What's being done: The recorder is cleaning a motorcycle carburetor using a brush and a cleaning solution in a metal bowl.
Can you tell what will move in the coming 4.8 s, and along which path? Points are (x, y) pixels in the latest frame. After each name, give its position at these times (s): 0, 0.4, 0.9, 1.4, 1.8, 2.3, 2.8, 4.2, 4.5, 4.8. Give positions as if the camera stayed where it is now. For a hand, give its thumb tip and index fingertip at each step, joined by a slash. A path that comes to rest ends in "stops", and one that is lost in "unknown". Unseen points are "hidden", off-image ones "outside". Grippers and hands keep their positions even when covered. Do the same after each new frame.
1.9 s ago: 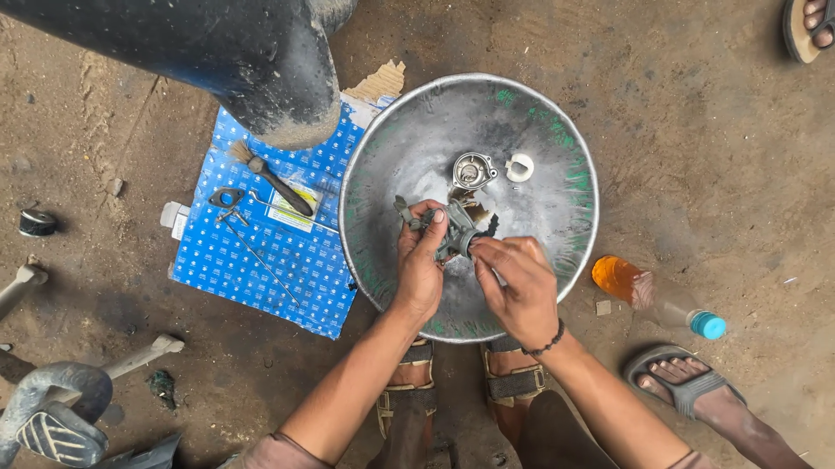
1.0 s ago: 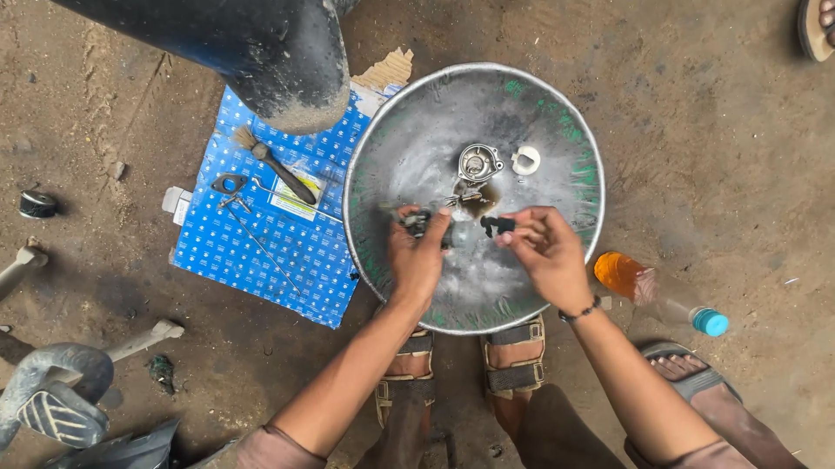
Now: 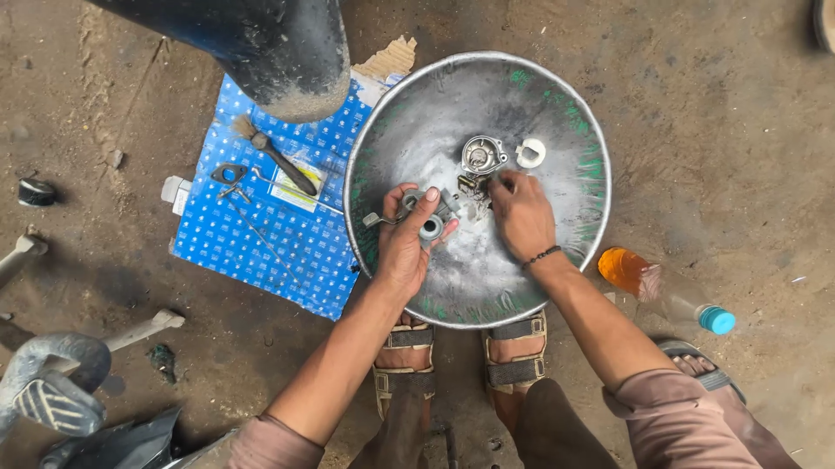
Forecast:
gray metal carburetor body: (428, 218) (443, 213) (464, 236) (464, 219) (453, 202) (445, 192) (446, 200) (453, 214) stops
small dark green scouring pad: (488, 185) (502, 221) (481, 234) (487, 224) (482, 218) (475, 211) hidden (472, 223) (474, 233) (471, 231)
left hand: (432, 199)/(418, 192) (459, 193)/(432, 190) (465, 190)/(459, 214) (476, 196)/(456, 204) (476, 210)/(429, 178) (445, 191)/(426, 176) (446, 183)/(423, 171) (451, 186)/(447, 198) (464, 197)/(450, 198) (453, 193)/(441, 196)
right hand: (495, 198)/(492, 188) (507, 228)/(503, 215) (506, 253)/(481, 236) (486, 236)/(486, 215) (490, 211)/(504, 197) (486, 211)/(490, 205) (479, 244)/(466, 222) (479, 245)/(476, 227) (471, 253)/(474, 236) (483, 246)/(481, 229)

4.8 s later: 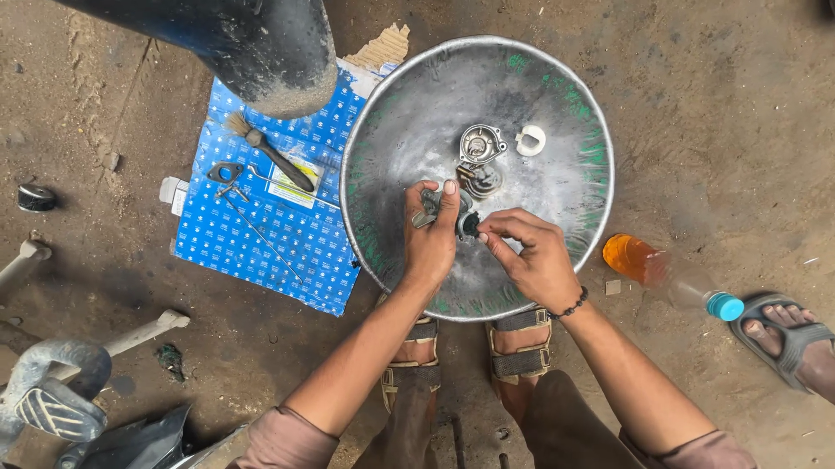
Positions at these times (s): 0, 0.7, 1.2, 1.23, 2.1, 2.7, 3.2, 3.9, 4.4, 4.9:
gray metal carburetor body: (449, 210) (451, 210) (447, 209) (448, 206) (450, 211) (463, 206) (462, 186) (472, 202) (430, 201) (433, 209)
small dark green scouring pad: (471, 224) (474, 226) hidden hidden hidden hidden hidden hidden (520, 219) (502, 200)
left hand: (452, 186)/(440, 188) (451, 187)/(444, 189) (452, 187)/(439, 187) (453, 187)/(438, 186) (453, 187)/(443, 189) (491, 219)/(447, 177) (480, 176)/(448, 157) (482, 237)/(463, 150) (409, 202)/(423, 172) (389, 183)/(431, 168)
right hand: (484, 238)/(482, 221) (475, 244)/(471, 224) (486, 247)/(468, 223) (483, 245)/(468, 223) (484, 243)/(475, 227) (490, 226)/(482, 225) (493, 211)/(493, 207) (505, 222)/(507, 214) (547, 217)/(549, 220) (514, 198)/(515, 187)

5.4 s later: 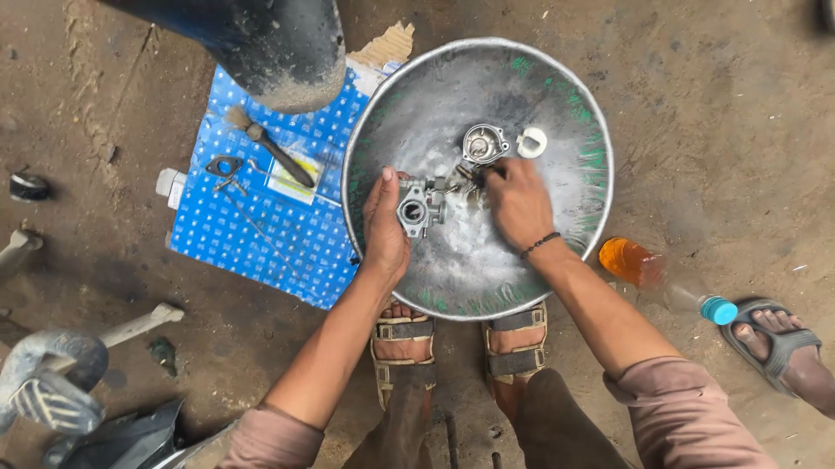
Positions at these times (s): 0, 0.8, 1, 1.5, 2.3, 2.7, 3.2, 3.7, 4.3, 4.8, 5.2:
gray metal carburetor body: (419, 207) (452, 209) (450, 210) (460, 201) (468, 198) (464, 197) (477, 189) (459, 210) (460, 201) (402, 222) (422, 240)
small dark green scouring pad: (488, 172) (465, 217) (464, 222) (469, 241) (486, 245) (489, 242) (493, 238) (486, 239) (478, 240) (493, 205) (456, 178)
left hand: (387, 174)/(409, 181) (455, 179)/(441, 183) (451, 176)/(438, 184) (470, 181)/(466, 165) (491, 205)/(483, 163) (471, 148)/(480, 177) (480, 182)/(482, 144) (453, 156)/(470, 183) (474, 180)/(466, 179) (407, 191)/(407, 192) (412, 206)/(410, 208)
right hand: (493, 190)/(486, 177) (469, 230)/(470, 215) (473, 234)/(466, 219) (472, 242)/(467, 210) (499, 228)/(486, 208) (503, 232)/(487, 211) (504, 223)/(491, 206) (494, 242)/(478, 226) (484, 233)/(471, 220) (498, 221)/(502, 201) (469, 203)/(459, 191)

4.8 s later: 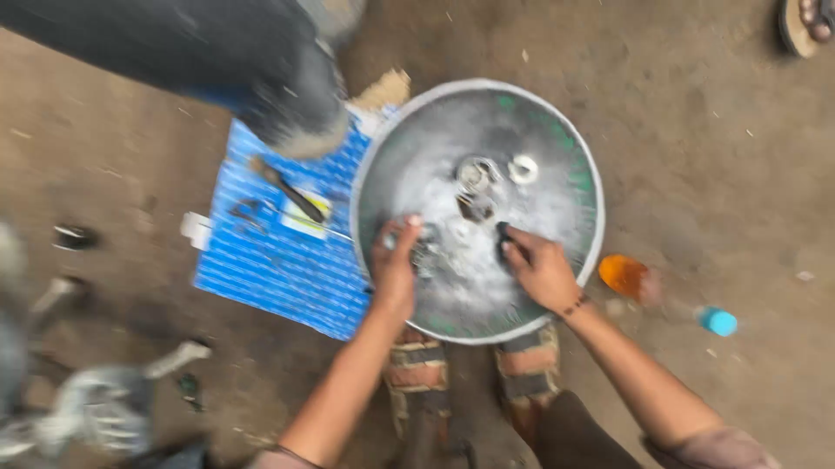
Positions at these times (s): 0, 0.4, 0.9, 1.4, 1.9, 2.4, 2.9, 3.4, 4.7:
gray metal carburetor body: (417, 253) (436, 269) (456, 282) (476, 295) (462, 250) (457, 242) (488, 231) (487, 223) (491, 217)
small dark green scouring pad: (502, 233) (460, 214) (484, 203) (509, 191) (538, 178) stops
dark-handled cleaning brush: (287, 190) (287, 190) (355, 201) (438, 215) (541, 231) (537, 223) (538, 267) (549, 249) (535, 265)
left hand: (420, 225)/(421, 226) (426, 238)/(424, 240) (472, 286)/(471, 280) (465, 274)/(462, 253) (439, 239)/(453, 224) (438, 221)/(449, 207) (470, 208)/(472, 205) (469, 206)/(476, 206) (466, 196)/(466, 209)
right hand: (507, 247)/(510, 229) (478, 232)/(468, 222) (314, 221)/(298, 218) (410, 235)/(382, 212) (530, 238)/(533, 222) (526, 232)/(527, 214) (523, 264)/(527, 248) (515, 252)/(516, 233) (525, 252)/(527, 238)

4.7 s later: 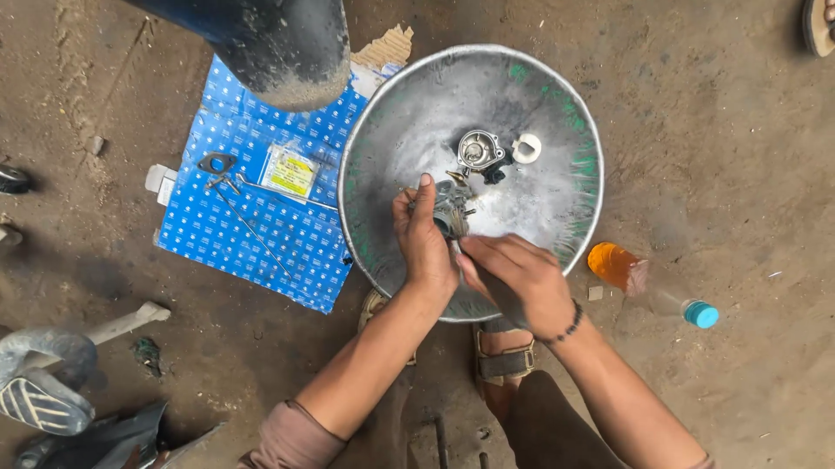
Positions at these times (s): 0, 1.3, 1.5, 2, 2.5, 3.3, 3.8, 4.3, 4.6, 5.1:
gray metal carburetor body: (447, 208) (436, 234) (447, 236) (449, 239) (456, 248) (450, 232) (428, 230) (442, 234) (448, 242) (439, 225)
dark-handled cleaning brush: (485, 270) (492, 221) (541, 242) (504, 254) (512, 262) (538, 216) (491, 219) (512, 271) (493, 271) (529, 233)
left hand: (423, 183)/(421, 198) (414, 195)/(444, 213) (437, 201)/(445, 209) (440, 205)/(451, 205) (444, 213)/(453, 215) (430, 207)/(455, 198) (408, 202)/(430, 195) (430, 202)/(445, 200) (435, 211)/(440, 207) (424, 201)/(433, 199)
right hand: (477, 252)/(481, 238) (487, 227)/(486, 204) (504, 244)/(507, 221) (478, 263)/(473, 235) (477, 253)/(472, 232) (506, 224)/(513, 202) (488, 228)/(478, 200) (475, 264)/(475, 238) (469, 266)/(464, 238) (501, 238)/(495, 214)

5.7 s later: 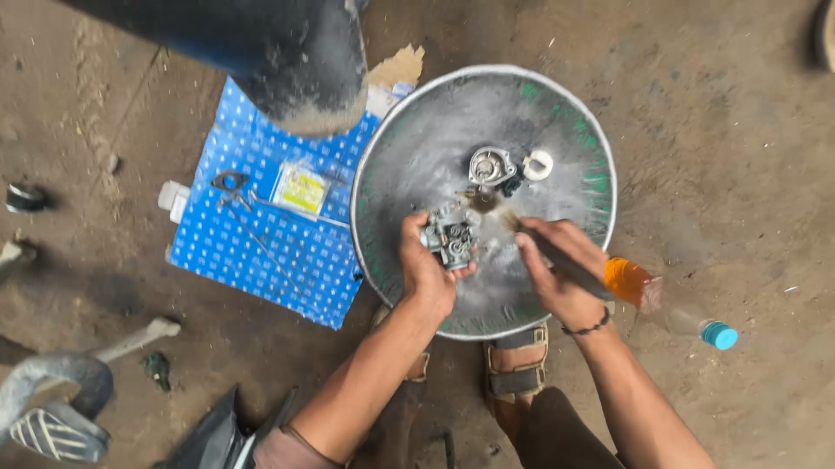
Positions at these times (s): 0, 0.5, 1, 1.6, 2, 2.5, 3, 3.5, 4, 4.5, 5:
gray metal carburetor body: (449, 238) (454, 238) (460, 237) (451, 242) (431, 231) (427, 249) (447, 259) (449, 262) (451, 264) (463, 255) (454, 254)
dark-handled cleaning brush: (553, 254) (521, 284) (529, 275) (520, 289) (542, 256) (487, 241) (497, 281) (500, 275) (501, 284) (512, 269) (509, 241)
left hand: (423, 208)/(454, 209) (417, 213)/(457, 215) (425, 227)/(463, 225) (418, 214)/(459, 207) (395, 217)/(427, 204) (400, 227)/(431, 222) (427, 231)/(444, 223) (442, 237)/(447, 228) (445, 234)/(451, 232) (441, 222)/(453, 222) (438, 225)/(439, 223)
right hand: (513, 245)/(518, 223) (492, 267)/(495, 242) (484, 269)/(488, 243) (482, 268)/(489, 246) (505, 256)/(509, 236) (487, 239)/(480, 214) (481, 280)/(475, 254) (480, 280)/(465, 255) (477, 283)/(465, 262) (471, 274)/(472, 249) (492, 251)/(493, 230)

